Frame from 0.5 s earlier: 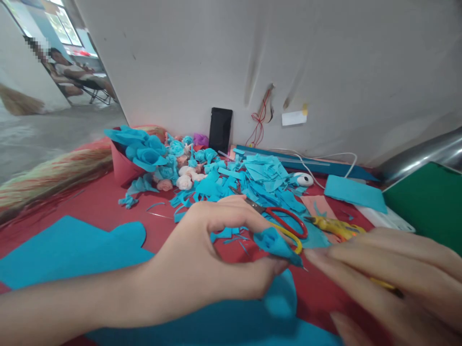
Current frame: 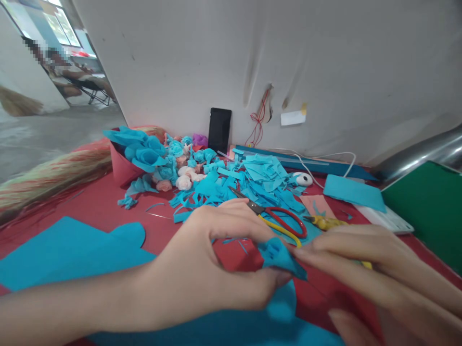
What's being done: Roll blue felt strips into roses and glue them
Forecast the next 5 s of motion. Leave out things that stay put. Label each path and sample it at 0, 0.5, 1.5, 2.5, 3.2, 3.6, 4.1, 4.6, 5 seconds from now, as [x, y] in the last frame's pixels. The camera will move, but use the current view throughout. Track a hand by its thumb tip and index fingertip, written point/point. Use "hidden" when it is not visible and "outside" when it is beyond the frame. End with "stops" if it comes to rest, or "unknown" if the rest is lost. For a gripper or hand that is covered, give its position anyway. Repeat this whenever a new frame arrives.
blue felt rose: [279, 257] [280, 257] [283, 248] [296, 274] [286, 237] [291, 250] [290, 249] [281, 238] [288, 230]
left hand: [282, 274]/[286, 268] [283, 274]/[295, 265] [296, 285]/[303, 240] [275, 267]/[300, 257] [294, 279]/[295, 254] [286, 275]/[294, 272] [278, 266]/[281, 272] [274, 258]/[269, 281] [287, 267]/[281, 269]

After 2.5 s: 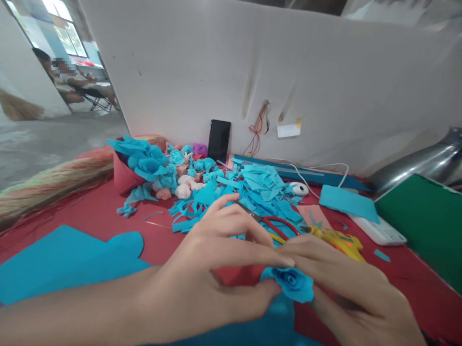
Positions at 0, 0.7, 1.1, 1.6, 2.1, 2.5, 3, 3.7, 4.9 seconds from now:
blue felt rose: [290, 283] [281, 247] [286, 260] [285, 259] [277, 249] [284, 241] [284, 241] [276, 264] [283, 257]
left hand: [271, 276]/[293, 267] [288, 287]/[289, 263] [282, 284]/[288, 281] [274, 276]/[277, 282] [271, 268]/[266, 290] [283, 277]/[277, 279] [271, 259]/[271, 271] [248, 267]/[251, 287] [272, 259]/[278, 256]
right hand: [287, 271]/[272, 269] [280, 268]/[268, 288] [275, 274]/[272, 299] [276, 280]/[255, 275] [274, 281]/[253, 288] [263, 280]/[260, 291] [264, 280]/[258, 272] [277, 269]/[269, 255] [283, 253]/[281, 248]

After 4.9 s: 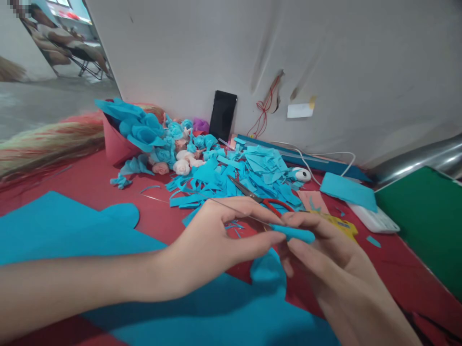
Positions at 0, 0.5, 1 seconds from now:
blue felt rose: [295, 234] [289, 231] [282, 254]
left hand: [282, 234]/[290, 232] [280, 230]/[279, 228] [278, 251]/[272, 251]
right hand: [295, 229]/[290, 225] [342, 217]/[324, 212] [348, 236]/[357, 239]

